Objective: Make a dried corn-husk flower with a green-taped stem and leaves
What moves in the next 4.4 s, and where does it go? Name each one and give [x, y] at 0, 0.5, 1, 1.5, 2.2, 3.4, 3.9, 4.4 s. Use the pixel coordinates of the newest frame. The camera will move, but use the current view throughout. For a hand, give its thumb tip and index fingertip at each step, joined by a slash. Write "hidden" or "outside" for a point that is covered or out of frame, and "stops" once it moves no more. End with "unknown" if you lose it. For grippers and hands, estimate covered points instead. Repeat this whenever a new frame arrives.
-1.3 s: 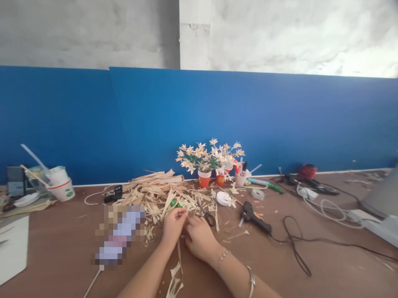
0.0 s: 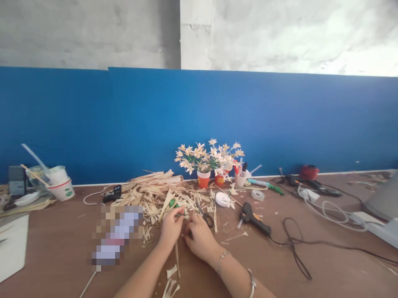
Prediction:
left hand: [182, 215]/[185, 207] [180, 209]/[180, 202] [188, 216]/[190, 220] [189, 216]/[190, 220] [189, 219]/[192, 225] [184, 212]/[186, 220] [187, 213]/[186, 224] [187, 214]/[189, 219]
right hand: [187, 236]/[186, 236] [187, 236]/[186, 236] [196, 217]/[192, 219] [196, 217]/[195, 220] [197, 220]/[196, 224] [199, 225]/[198, 232] [199, 245]/[198, 248] [200, 245]/[198, 249]

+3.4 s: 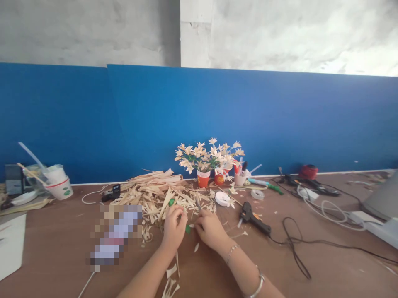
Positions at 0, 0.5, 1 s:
right hand: [199, 224]/[198, 231] [199, 244]/[198, 247] [200, 244]/[198, 249]

